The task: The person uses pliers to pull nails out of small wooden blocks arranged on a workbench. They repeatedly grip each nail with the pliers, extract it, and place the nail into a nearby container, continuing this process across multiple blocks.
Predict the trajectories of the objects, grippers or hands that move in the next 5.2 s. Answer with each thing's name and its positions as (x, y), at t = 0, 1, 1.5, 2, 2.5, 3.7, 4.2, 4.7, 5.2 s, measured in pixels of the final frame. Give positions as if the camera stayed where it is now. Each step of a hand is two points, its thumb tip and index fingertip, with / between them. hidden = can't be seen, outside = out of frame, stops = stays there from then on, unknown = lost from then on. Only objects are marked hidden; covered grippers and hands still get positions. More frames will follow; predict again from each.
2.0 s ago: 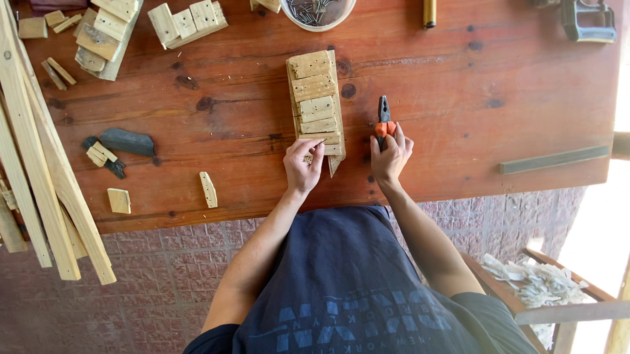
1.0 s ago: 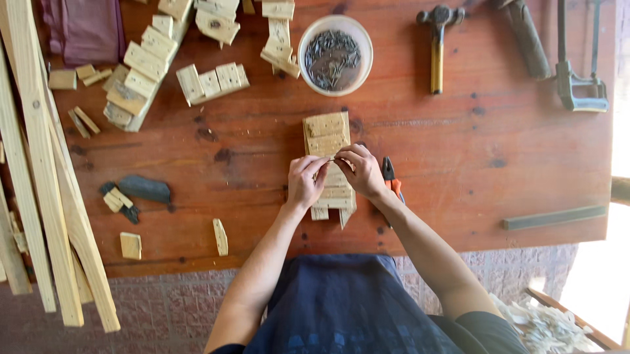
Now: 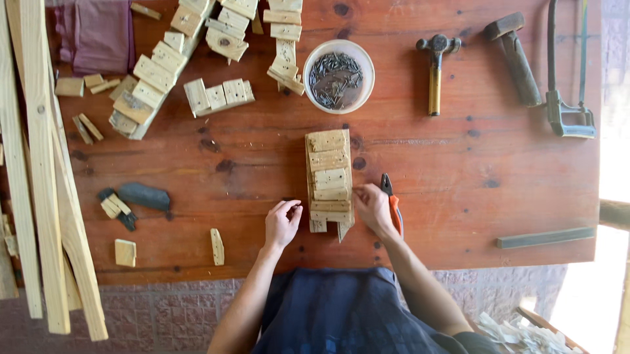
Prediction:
orange-handled pliers: (392, 202) (392, 202) (392, 202) (392, 202) (392, 202) (394, 201) (393, 220) (366, 219) (369, 216)
small wooden slat with holes: (331, 216) (282, 244) (230, 249) (222, 251) stops
left hand: (301, 207)/(301, 203) (280, 260)/(271, 254) (223, 274)/(229, 267) (222, 272)/(192, 265) (218, 267)/(193, 262) (370, 237)/(364, 220) (337, 214)/(333, 204) (329, 182)/(324, 174) (331, 182)/(323, 172)
right hand: (355, 196)/(354, 189) (291, 249)/(284, 234) (226, 244)/(220, 236) (225, 247)/(212, 237) (214, 250)/(209, 237) (383, 221)/(400, 219) (388, 240)/(383, 233) (367, 238)/(374, 233) (372, 235)/(378, 227)

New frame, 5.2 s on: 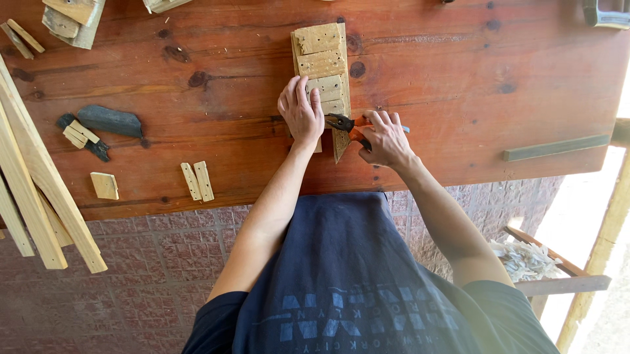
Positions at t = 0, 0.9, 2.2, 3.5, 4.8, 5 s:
orange-handled pliers: (360, 129) (360, 125) (369, 132) (367, 112) (340, 137) (332, 138)
small metal nail: (327, 118) (328, 117) (352, 111) outside hidden hidden
left hand: (316, 89)/(307, 77) (329, 90)/(309, 78) (357, 118)/(351, 104) outside (308, 133)/(300, 115) (306, 138)/(300, 120)
right hand: (364, 148)/(370, 139) (362, 137)/(371, 129) (365, 144)/(364, 147) (363, 124)/(360, 129) (339, 159)/(350, 155) (329, 160)/(341, 151)

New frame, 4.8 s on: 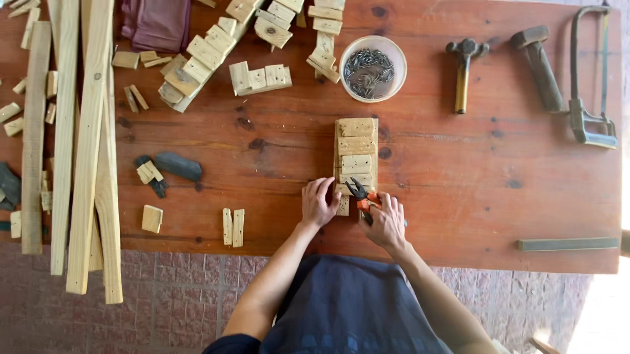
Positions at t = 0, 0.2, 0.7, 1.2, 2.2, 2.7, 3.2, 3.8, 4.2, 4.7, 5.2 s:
orange-handled pliers: (366, 202) (360, 201) (355, 200) (352, 200) (358, 194) (365, 209) (379, 209) (381, 198) (397, 179) (406, 170) (410, 170)
small metal nail: hidden hidden hidden (332, 183) (339, 172) (351, 191) (363, 173) (371, 101) (366, 88) hidden hidden
left hand: (340, 194)/(335, 179) (336, 198)/(334, 183) (332, 192)/(330, 185) (332, 195)/(328, 186) (333, 194)/(328, 187) (353, 198)/(351, 194) (362, 176)/(362, 177) (370, 104)/(371, 103) (364, 90)/(366, 88) (342, 142)/(343, 139) (345, 193)/(340, 180)
right hand: (364, 220)/(374, 218) (355, 220)/(366, 214) (352, 220)/(361, 213) (353, 214)/(362, 212) (359, 212)/(366, 210) (368, 224)/(368, 220) (381, 218)/(373, 215) (385, 201)/(377, 197) (398, 180)/(392, 176) (402, 171)/(413, 169) (391, 183)/(395, 180)

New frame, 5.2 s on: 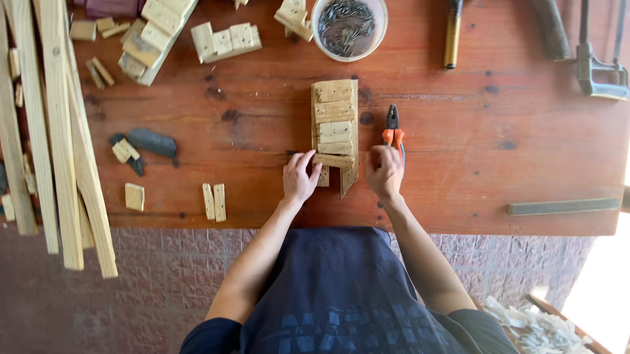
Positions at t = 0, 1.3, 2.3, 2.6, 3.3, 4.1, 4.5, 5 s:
orange-handled pliers: (393, 136) (393, 136) (393, 136) (393, 136) (393, 136) (394, 133) (367, 157) (355, 161)
small tan wooden slat: (334, 160) (207, 205) stops
left hand: (321, 164)/(315, 151) (197, 231)/(195, 227) (205, 227)/(205, 224) (203, 229)/(186, 223) (316, 182)/(315, 172) (331, 126)/(328, 116) (333, 117)/(327, 107) (322, 118)/(321, 105)
right hand: (368, 152)/(372, 148) (207, 198)/(199, 191) (205, 196)/(194, 192) (219, 193)/(213, 186) (350, 184)/(349, 177) (384, 151)/(394, 152) (363, 178)/(371, 175) (352, 181)/(357, 166)

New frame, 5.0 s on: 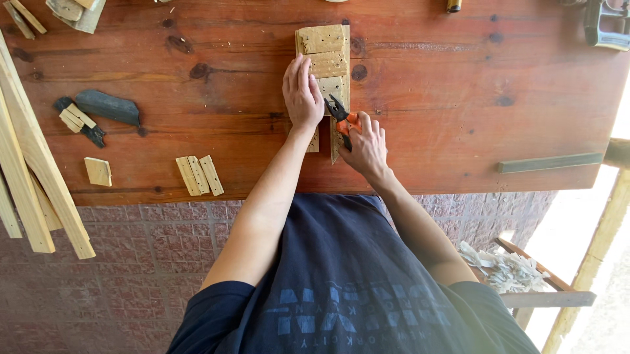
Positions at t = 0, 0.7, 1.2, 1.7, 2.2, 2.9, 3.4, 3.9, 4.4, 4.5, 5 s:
orange-handled pliers: (346, 123) (349, 122) (346, 121) (348, 121) (352, 123) (357, 130) (366, 120) (369, 105) (356, 111) (349, 115) (335, 117)
small metal nail: hidden hidden hidden (326, 100) (340, 89) (349, 103) (332, 47) outside hidden hidden hidden
left hand: (310, 75)/(308, 58) (312, 74)/(312, 60) (307, 80)/(310, 60) (306, 82)/(311, 60) (309, 74)/(309, 60) (347, 105)/(348, 103) (332, 52)/(334, 49) outside (285, 68)/(288, 64) (287, 93)/(287, 87) (299, 111)/(293, 100)
right hand: (344, 146)/(350, 130) (342, 142)/(351, 126) (341, 135)/(353, 129) (349, 139)/(355, 130) (354, 135)/(361, 139) (357, 136)/(356, 142) (366, 124)/(359, 131) (362, 110)/(361, 108) (352, 125)/(359, 124) (347, 131)/(353, 127) (334, 133)/(339, 127)

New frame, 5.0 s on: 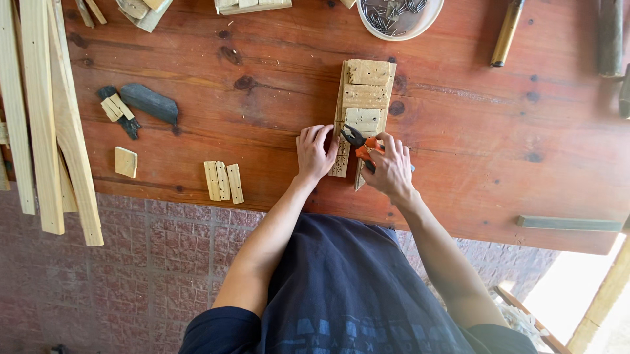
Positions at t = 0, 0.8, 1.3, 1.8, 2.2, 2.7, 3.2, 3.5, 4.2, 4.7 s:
orange-handled pliers: (367, 148) (363, 147) (364, 147) (358, 151) (357, 151) (357, 152) (364, 148) (376, 154) (403, 131) (400, 136)
small metal nail: hidden hidden hidden hidden hidden (342, 127) (348, 118) (365, 118) (386, 75) (387, 27)
left hand: (336, 138)/(333, 127) (339, 142)/(333, 126) (338, 142)/(332, 126) (338, 144)/(331, 128) (337, 145)/(331, 128) (338, 143)/(331, 128) (339, 141)/(330, 128) (350, 146)/(347, 132) (384, 79)/(387, 78) (384, 32)/(387, 28)
right hand: (367, 166)/(373, 160) (366, 162)/(370, 158) (365, 163)/(370, 156) (355, 170)/(366, 165) (354, 170)/(365, 163) (354, 172)/(363, 165) (359, 167)/(368, 168) (373, 171)/(374, 166) (396, 142)/(394, 146) (393, 150)/(389, 152)

